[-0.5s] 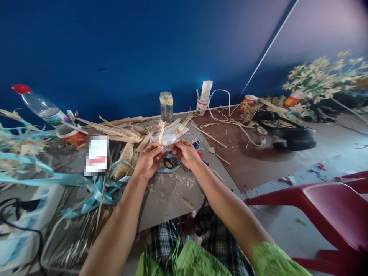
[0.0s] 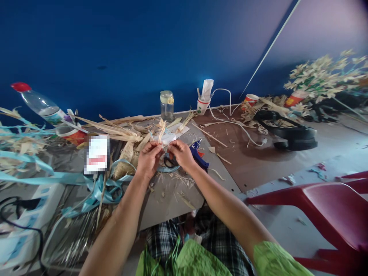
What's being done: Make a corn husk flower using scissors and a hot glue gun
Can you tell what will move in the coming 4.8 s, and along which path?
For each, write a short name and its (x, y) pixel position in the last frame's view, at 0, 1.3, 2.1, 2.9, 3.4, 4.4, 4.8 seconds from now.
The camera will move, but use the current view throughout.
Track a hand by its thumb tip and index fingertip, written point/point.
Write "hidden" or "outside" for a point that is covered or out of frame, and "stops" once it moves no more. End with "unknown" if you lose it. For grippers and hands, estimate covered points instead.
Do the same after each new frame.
small folded corn husk flower piece: (162, 133) (162, 134) (158, 133) (164, 134) (164, 134) (173, 138) (172, 139)
left hand: (163, 146)/(160, 146) (164, 146)/(160, 144) (160, 145)/(156, 143) (163, 147)/(160, 144) (164, 147)/(161, 145) (171, 151)/(168, 149) (170, 151)/(168, 150)
right hand: (168, 146)/(170, 148) (168, 147)/(167, 150) (178, 141)/(176, 139) (174, 144)/(171, 145) (174, 144)/(172, 144) (170, 147)/(171, 147) (169, 147)/(170, 148)

